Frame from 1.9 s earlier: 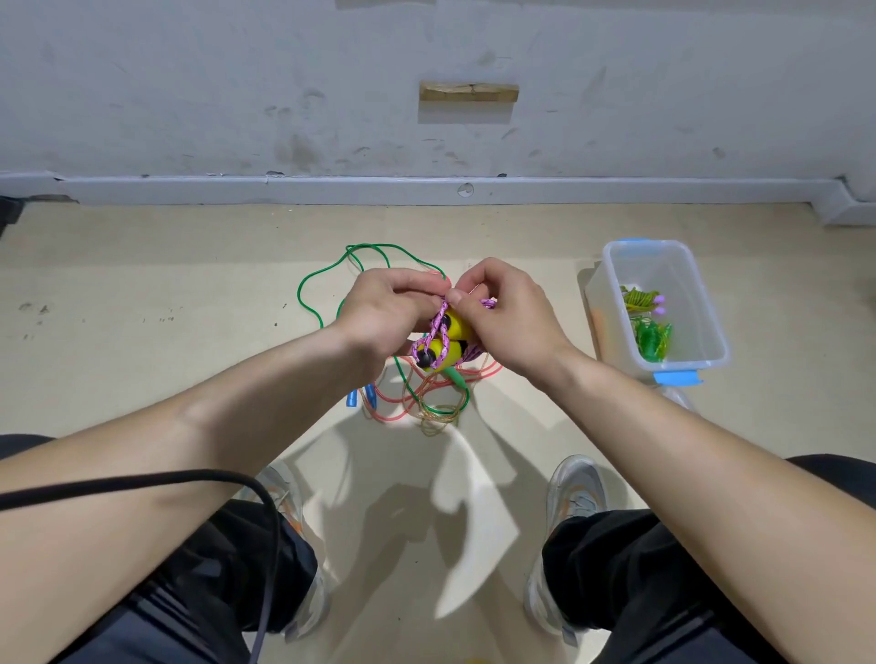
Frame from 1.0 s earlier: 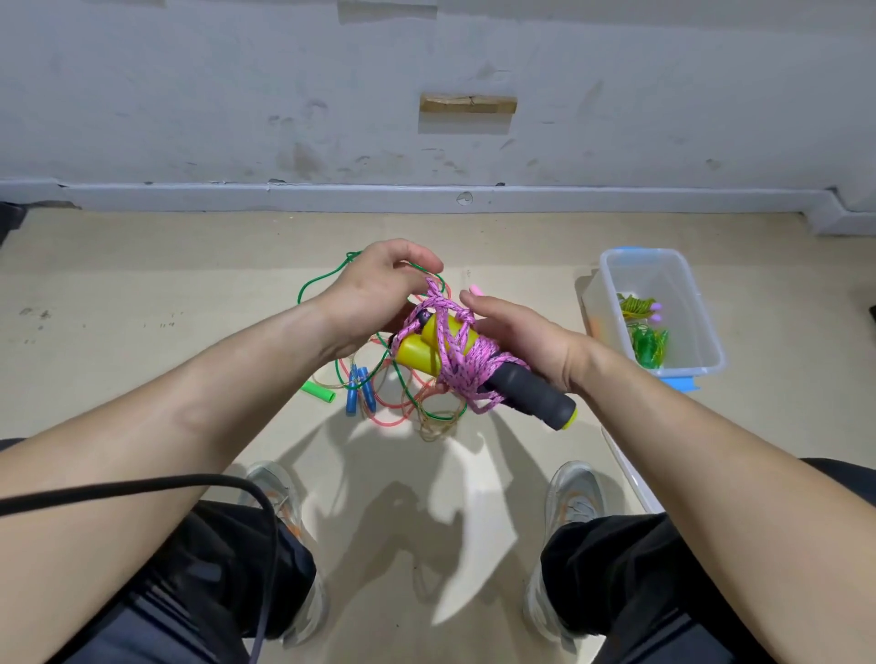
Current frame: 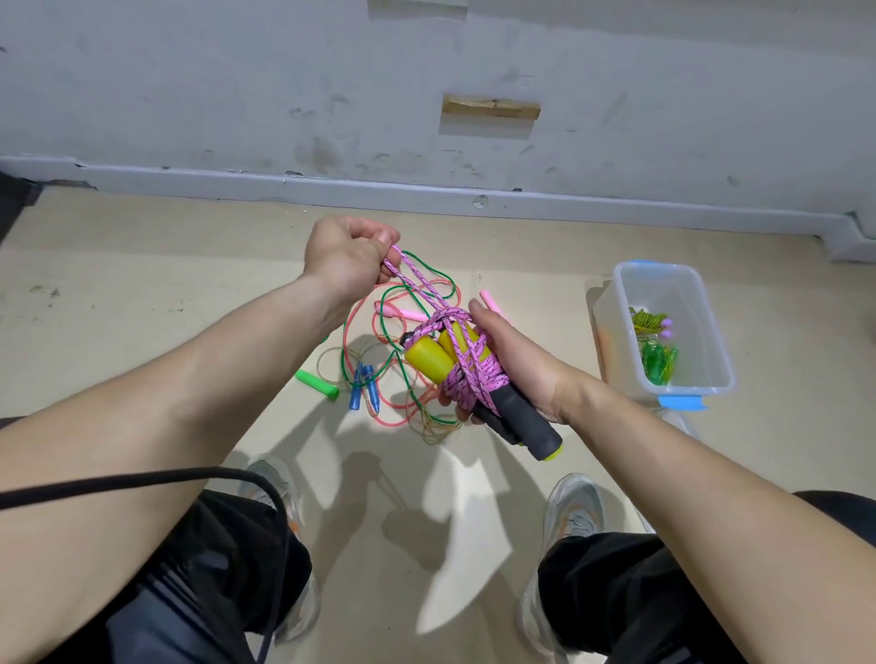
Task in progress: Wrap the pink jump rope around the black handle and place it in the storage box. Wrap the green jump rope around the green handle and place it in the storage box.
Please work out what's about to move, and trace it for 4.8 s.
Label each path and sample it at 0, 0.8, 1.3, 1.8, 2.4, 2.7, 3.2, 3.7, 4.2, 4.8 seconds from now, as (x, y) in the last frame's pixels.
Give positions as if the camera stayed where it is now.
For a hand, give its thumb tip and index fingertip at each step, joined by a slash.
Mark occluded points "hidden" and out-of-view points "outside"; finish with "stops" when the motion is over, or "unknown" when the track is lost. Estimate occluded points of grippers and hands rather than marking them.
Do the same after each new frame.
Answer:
pink jump rope with black and yellow handles: (472, 372) (493, 341) (577, 363) (700, 342) (647, 340) (654, 334) (644, 330) stops
green jump rope with green handles: (386, 329) (386, 329) (386, 329) (386, 329) (386, 329) (386, 329) (386, 329) (380, 334) (396, 331) (488, 309)
left hand: (380, 233)/(396, 242) (520, 210)/(535, 219) (579, 216)/(579, 198) (662, 337)/(664, 326) (652, 339)/(664, 338) (630, 336)/(636, 335) (492, 372)/(493, 383) (376, 409)/(383, 417) (408, 386)/(410, 376) (447, 343)/(431, 349)
right hand: (468, 304)/(440, 332) (512, 335)/(475, 313) (551, 354)/(561, 340) (699, 306)/(690, 328) (647, 319)/(645, 336) (666, 331)/(672, 332) (534, 352)/(540, 360) (461, 389)/(457, 379) (452, 358)/(458, 348) (552, 215)/(555, 230)

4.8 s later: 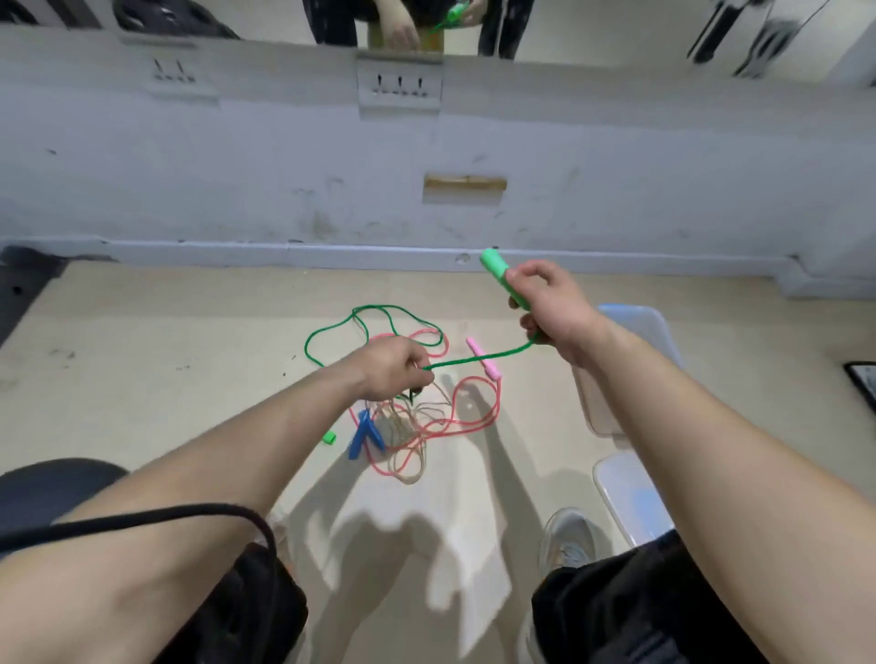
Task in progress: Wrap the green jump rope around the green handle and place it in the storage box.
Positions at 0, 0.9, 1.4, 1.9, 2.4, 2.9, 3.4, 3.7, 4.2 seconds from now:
green jump rope with green handles: (465, 349) (486, 289) (432, 318) (477, 296) (441, 314) (461, 306) (426, 328) (461, 309) (428, 325)
left hand: (430, 378)/(416, 383) (423, 378)/(412, 399) (397, 272)/(410, 275) (424, 354)/(429, 354) (395, 253)/(412, 279) (424, 326)/(438, 326) (392, 259)/(398, 261) (452, 307)/(452, 359) (391, 265)/(399, 260)
right hand: (506, 268)/(510, 280) (511, 257)/(505, 258) (428, 339)/(425, 341) (497, 266)/(486, 264) (443, 324)/(436, 328) (478, 291)/(469, 314) (418, 347)/(417, 349) (457, 294)/(451, 290) (427, 336)/(419, 340)

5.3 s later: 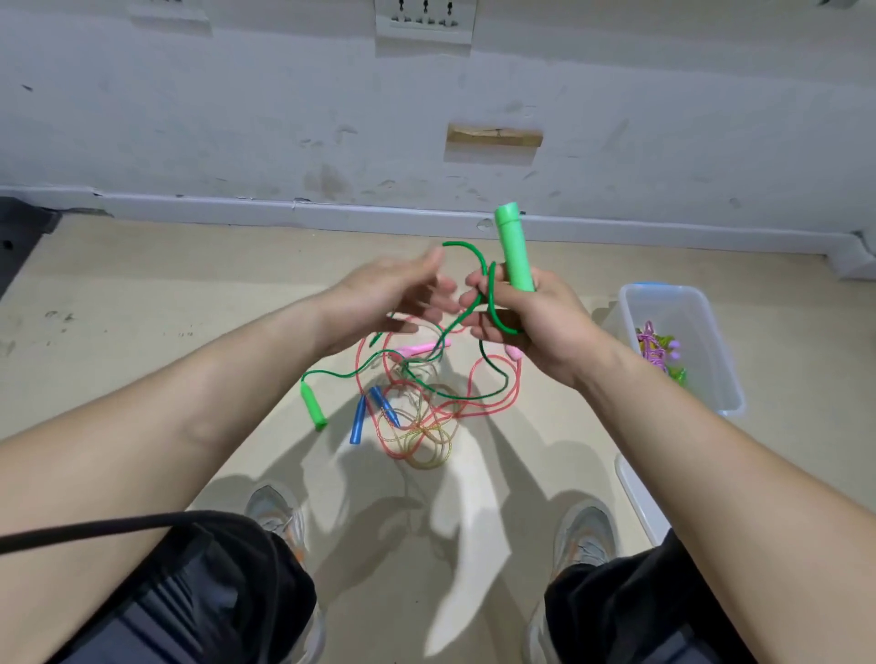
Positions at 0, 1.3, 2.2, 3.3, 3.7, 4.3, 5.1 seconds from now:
green jump rope with green handles: (482, 301) (476, 321) (502, 299) (463, 308) (451, 331) (448, 338) (447, 365)
left hand: (446, 251)/(454, 294) (450, 280)/(462, 298) (502, 346)/(472, 347) (463, 329)/(464, 345) (426, 287)/(427, 313) (456, 323)/(461, 338) (475, 300)/(487, 352)
right hand: (479, 286)/(472, 286) (482, 292)/(460, 292) (512, 254)/(512, 245) (466, 302)/(466, 318) (487, 323)/(498, 336) (459, 336)/(473, 284) (475, 306)/(480, 312)

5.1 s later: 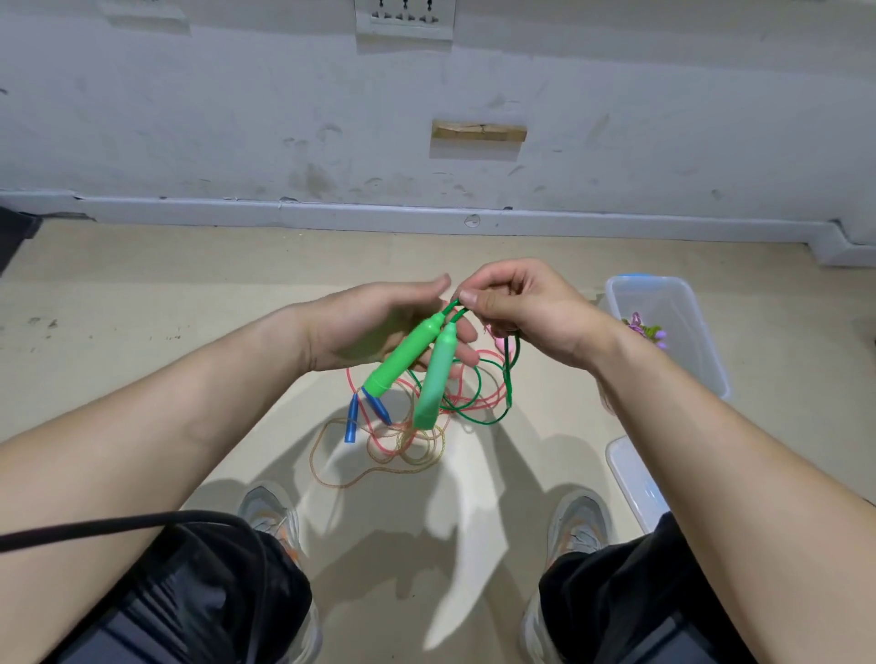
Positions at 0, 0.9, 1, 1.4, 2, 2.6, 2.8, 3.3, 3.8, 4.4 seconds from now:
green jump rope with green handles: (433, 359) (420, 371) (414, 366) (423, 339) (413, 348) (409, 333) (407, 324) (404, 318) (412, 307) (415, 342)
left hand: (459, 293)/(472, 345) (450, 335)/(457, 350) (439, 323)/(451, 338) (427, 280)/(438, 280) (418, 299)/(432, 294) (395, 263)/(421, 263) (397, 262)/(421, 248) (401, 272)/(416, 246) (404, 258)/(403, 242) (433, 304)/(452, 290)
right hand: (459, 299)/(465, 305) (476, 285)/(492, 328) (474, 311)/(483, 340) (466, 309)/(447, 322) (442, 349)/(434, 366) (426, 344)/(400, 304) (423, 331)/(410, 291) (415, 338)/(403, 288) (399, 369)/(393, 344) (467, 301)/(463, 320)

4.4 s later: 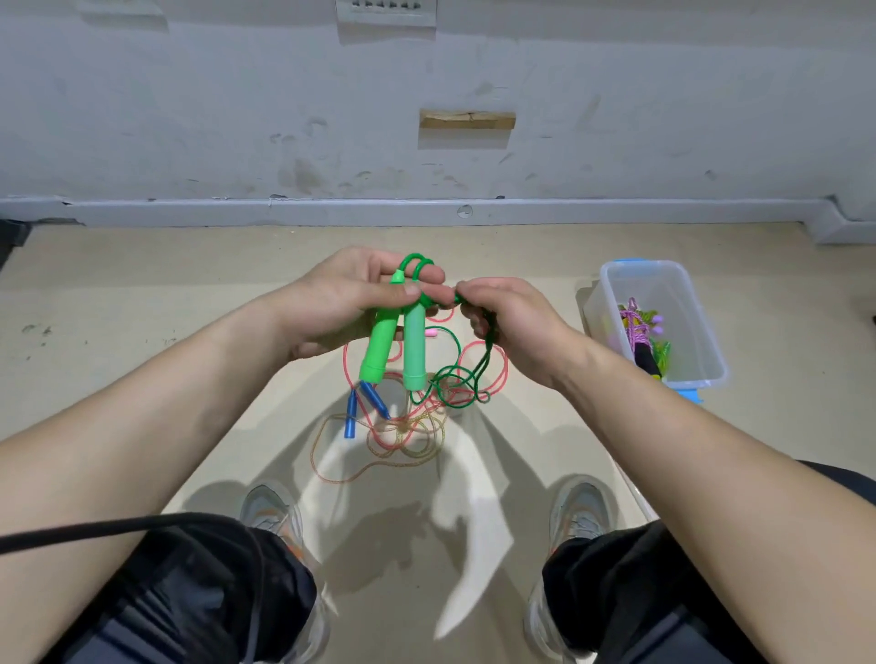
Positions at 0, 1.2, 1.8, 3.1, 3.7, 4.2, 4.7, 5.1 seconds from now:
green jump rope with green handles: (407, 334) (412, 344) (408, 348) (415, 350) (419, 360) (422, 364) (426, 357) (422, 344)
left hand: (422, 295)/(441, 281) (427, 301)/(428, 292) (423, 316)/(439, 313) (431, 310)/(434, 302) (431, 323)/(421, 317) (419, 316)/(420, 311) (409, 314)/(407, 310) (392, 303)/(390, 309)
right hand: (457, 291)/(453, 310) (443, 298)/(447, 307) (451, 301)/(451, 307) (448, 296)/(452, 316) (443, 310)/(452, 335) (451, 309)/(448, 328) (445, 310)/(449, 305) (480, 299)/(485, 303)

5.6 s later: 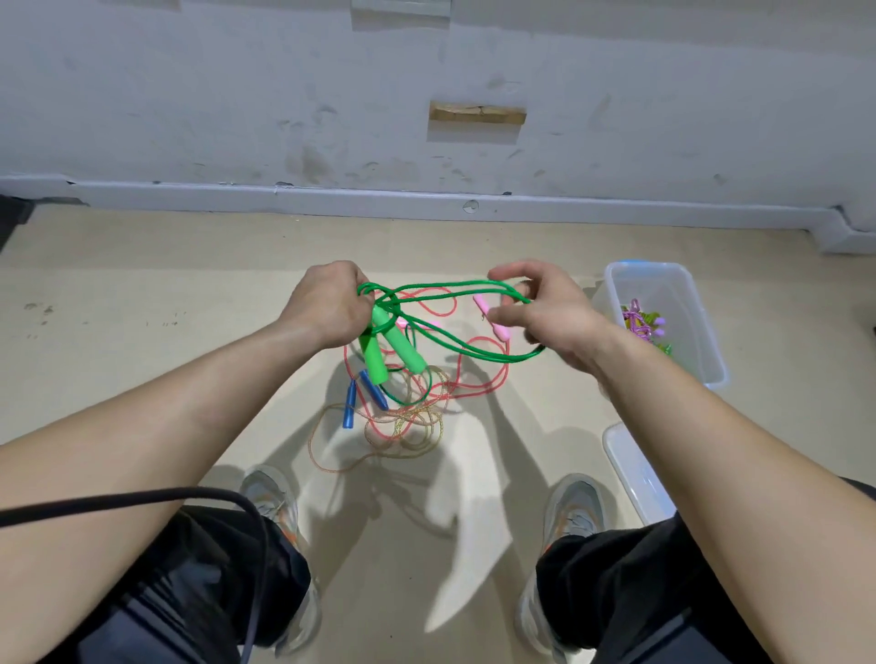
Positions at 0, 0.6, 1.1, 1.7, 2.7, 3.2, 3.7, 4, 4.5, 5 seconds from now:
green jump rope with green handles: (400, 329) (414, 330) (433, 342) (392, 329) (427, 347) (394, 325) (430, 348) (412, 342) (381, 330) (432, 354)
left hand: (367, 291)/(370, 300) (393, 297)/(390, 308) (418, 305)/(410, 319) (360, 299)/(355, 312) (409, 304)/(400, 320) (358, 289)/(353, 304) (416, 308)/(408, 322) (388, 300)/(380, 317) (351, 299)/(347, 312) (432, 305)/(430, 307)
right hand: (492, 317)/(490, 284) (507, 320)/(544, 243) (453, 325)/(467, 347) (549, 279)/(534, 297) (465, 320)/(476, 328) (544, 296)/(550, 328) (436, 349)/(454, 365) (475, 279)/(489, 318) (554, 280)/(545, 312) (470, 325)/(468, 332)

